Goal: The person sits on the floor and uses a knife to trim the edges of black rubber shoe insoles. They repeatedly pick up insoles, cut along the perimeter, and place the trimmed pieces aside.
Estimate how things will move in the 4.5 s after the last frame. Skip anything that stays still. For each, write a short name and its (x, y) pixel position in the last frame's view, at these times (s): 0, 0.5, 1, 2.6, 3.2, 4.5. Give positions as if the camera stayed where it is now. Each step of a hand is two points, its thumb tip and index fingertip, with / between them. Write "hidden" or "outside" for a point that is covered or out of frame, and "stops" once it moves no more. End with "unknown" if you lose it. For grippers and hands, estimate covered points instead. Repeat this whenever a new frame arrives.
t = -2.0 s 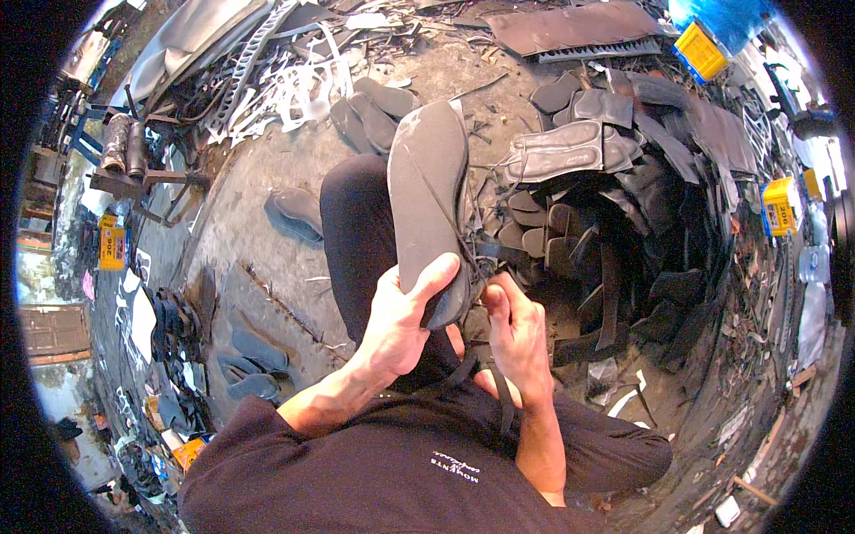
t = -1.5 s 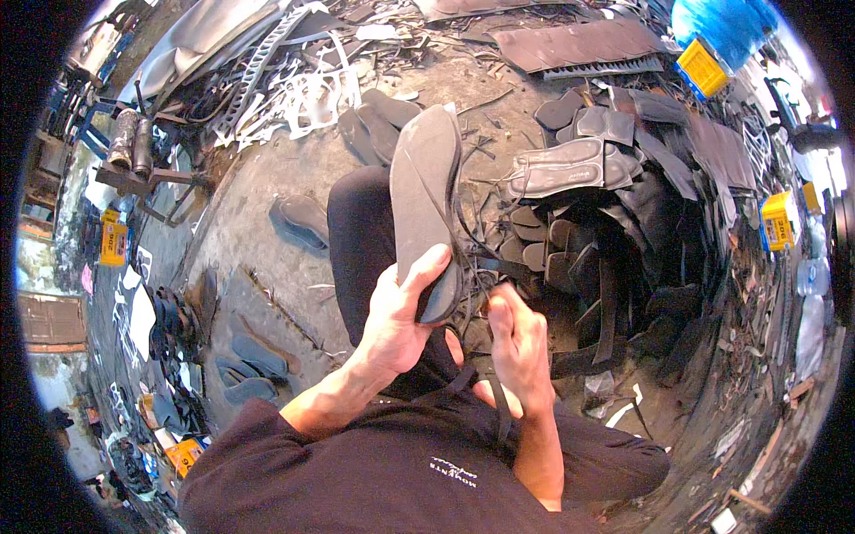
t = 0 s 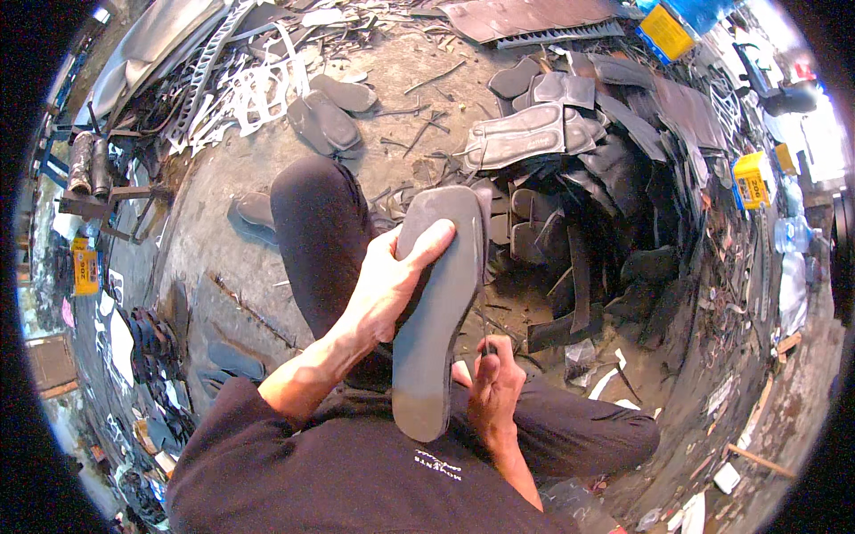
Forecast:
long knife with dark handle: (482, 314) (512, 200) (511, 276) (627, 481) (698, 415) (572, 236)
black rubber insole: (438, 307) (441, 336) (432, 292) hidden hidden hidden
black rubber insole: hidden hidden hidden (547, 328) (596, 282) (485, 286)
left hand: (449, 228)/(451, 237) (481, 294)/(475, 278) (466, 296)/(470, 258) (522, 351)/(549, 326) (591, 296)/(583, 292) (492, 211)/(495, 213)
right hand: (487, 347)/(482, 347) (527, 254)/(507, 277) (557, 337)/(538, 353) (618, 492)/(626, 495) (656, 446)/(632, 430) (520, 301)/(517, 295)

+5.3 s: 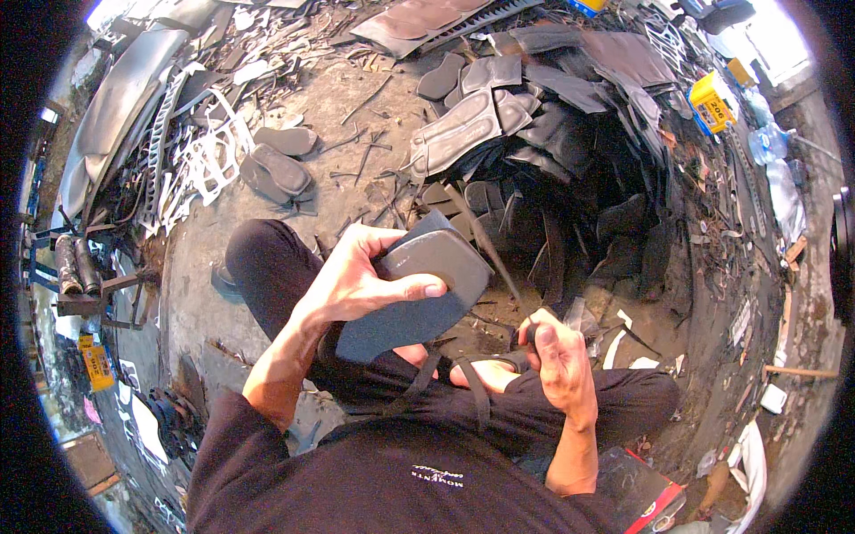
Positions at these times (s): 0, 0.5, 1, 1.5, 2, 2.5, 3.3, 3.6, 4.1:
long knife with dark handle: (497, 264) (475, 271) (492, 239) (452, 270) (482, 172) (490, 237) (447, 285) (560, 188) (416, 294)
black rubber insole: (414, 291) (424, 325) (308, 179) (384, 193) (450, 245) (432, 289) (431, 376) (367, 187) (347, 232)
left hand: (441, 290)/(436, 264) (462, 341)/(459, 313) (350, 209)/(344, 198) (398, 221)/(407, 216) (454, 326)/(460, 296) (422, 303)/(431, 285) (469, 360)/(483, 349) (320, 216)/(328, 217) (352, 234)/(363, 241)
right hand: (543, 319)/(529, 342) (522, 322)/(512, 350) (523, 286)/(496, 318) (474, 321)/(473, 327) (500, 235)/(488, 251) (444, 327)/(452, 304) (529, 339)/(533, 344) (584, 257)/(543, 299) (434, 339)/(441, 327)

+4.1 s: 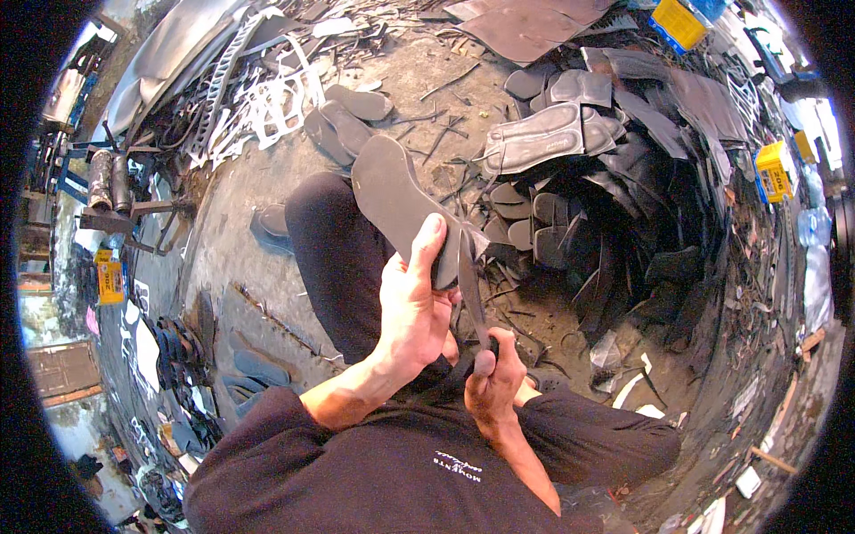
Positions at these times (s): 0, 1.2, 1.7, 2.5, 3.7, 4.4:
long knife with dark handle: (472, 294) (612, 235) (662, 303) (658, 299) (674, 358) (651, 287)
black rubber insole: (405, 210) (503, 279) (587, 301) (369, 124) stops
black rubber insole: hidden hidden hidden hidden (578, 314) (514, 268)
black rubber insole with white marks: hidden hidden hidden hidden (607, 312) (578, 246)
left hand: (433, 221)/(439, 230) (482, 324)/(509, 360) (551, 353)/(554, 347) (545, 233)/(518, 212) (567, 290)/(564, 292) (460, 229)/(479, 200)
right hand: (480, 343)/(487, 332) (535, 284)/(549, 270) (618, 320)/(617, 316) (610, 313)/(605, 308) (646, 340)/(644, 336) (602, 311)/(585, 290)

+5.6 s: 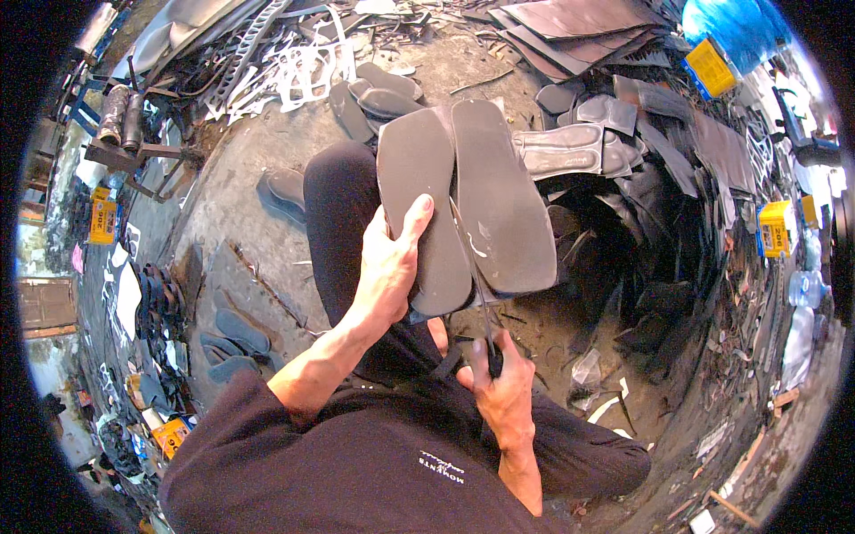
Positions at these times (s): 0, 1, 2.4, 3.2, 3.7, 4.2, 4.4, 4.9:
long knife with dark handle: (477, 283) hidden (579, 263) (555, 282) (469, 285) (451, 222) (459, 202) (475, 227)
black rubber insole: (423, 207) (445, 214) (480, 316) (494, 387) (414, 190) (411, 207) (410, 217) (426, 288)
black rubber insole with white marks: (505, 200) (522, 201) (542, 239) stops
left hand: (427, 198)/(423, 195) (451, 205)/(443, 199) (532, 295)/(525, 292) (519, 386)/(507, 368) (436, 220)/(430, 221) (426, 261)/(424, 256) (420, 277)/(422, 274) (403, 244)/(421, 249)
right hand: (474, 346)/(484, 342) (469, 230)/(468, 210) (581, 334)/(549, 333) (576, 346)/(551, 362) (490, 334)/(481, 340) (467, 285)/(468, 292) (452, 226)/(454, 221) (441, 303)/(449, 280)

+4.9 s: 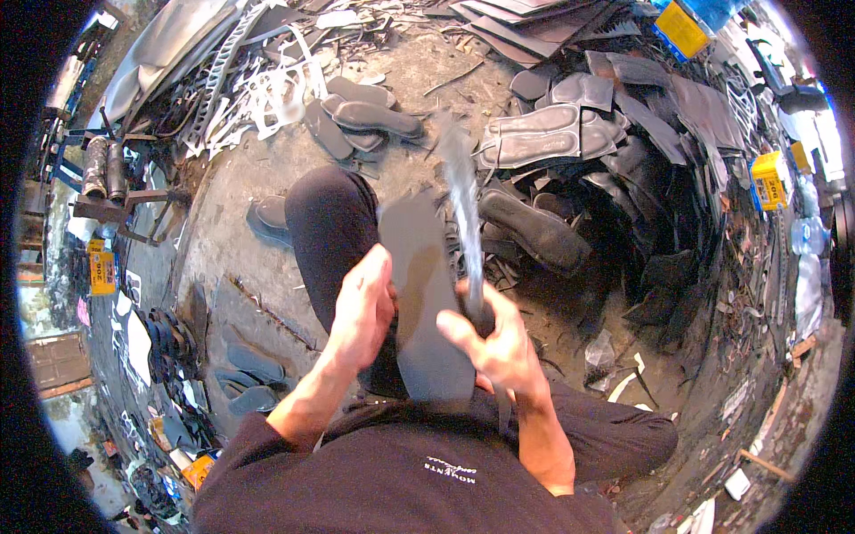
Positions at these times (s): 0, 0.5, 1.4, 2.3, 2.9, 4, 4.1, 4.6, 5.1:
long knife with dark handle: (468, 234) (501, 296) (489, 290) (573, 218) hidden (586, 259) (598, 236) (632, 251) (564, 284)
black rubber insole: (427, 300) (445, 347) (430, 198) (466, 208) (728, 454) hidden hidden hidden hidden
black rubber insole with white marks: (537, 230) (537, 230) (537, 230) (537, 230) (537, 230) (575, 287) (564, 287) (543, 285) (532, 277)
left hand: (398, 260)/(417, 262) (482, 282)/(489, 294) (467, 218)/(467, 217) (459, 293)/(432, 265) (534, 272)/(541, 230) (564, 311)/(557, 292) (560, 327)/(555, 305) (508, 314)/(515, 306) (530, 273)/(525, 266)
right hand: (444, 314)/(449, 289) (527, 353)/(532, 340) (500, 342)/(499, 329) (551, 268)/(523, 271) (731, 464)/(742, 472) (583, 317)/(576, 318) (603, 284)/(591, 287) (539, 315)/(563, 296) (536, 295)/(552, 305)

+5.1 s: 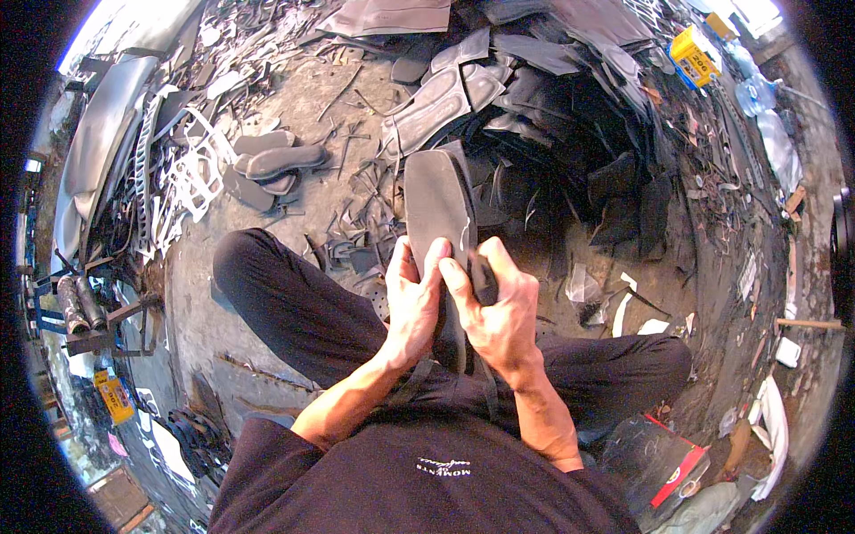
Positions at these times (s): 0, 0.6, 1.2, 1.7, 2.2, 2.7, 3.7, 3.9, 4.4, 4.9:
long knife with dark handle: (473, 240) (472, 209) (467, 253) (511, 170) (487, 233) (518, 184) (457, 248) (446, 209) (520, 145) (438, 271)
black rubber insole with white marks: (440, 247) (430, 275) (434, 286) (451, 292) (442, 281) (495, 314) (382, 180) (397, 186) (461, 259) (416, 316)
left hand: (442, 244)/(439, 239) (422, 239)/(422, 232) (430, 215)/(438, 219) (476, 273)/(459, 259) (477, 301)/(467, 272) (467, 323)/(460, 303) (408, 227)/(412, 215) (421, 249)/(424, 234) (451, 346)/(462, 318) (393, 239)/(407, 240)
right hand: (446, 263)/(472, 266) (441, 281)/(462, 292) (490, 306)/(494, 299) (534, 233)/(519, 262) (532, 293)/(524, 319) (547, 242)/(517, 275) (475, 300)/(478, 305) (473, 268)/(475, 278) (522, 168)/(519, 185) (435, 352)/(446, 325)

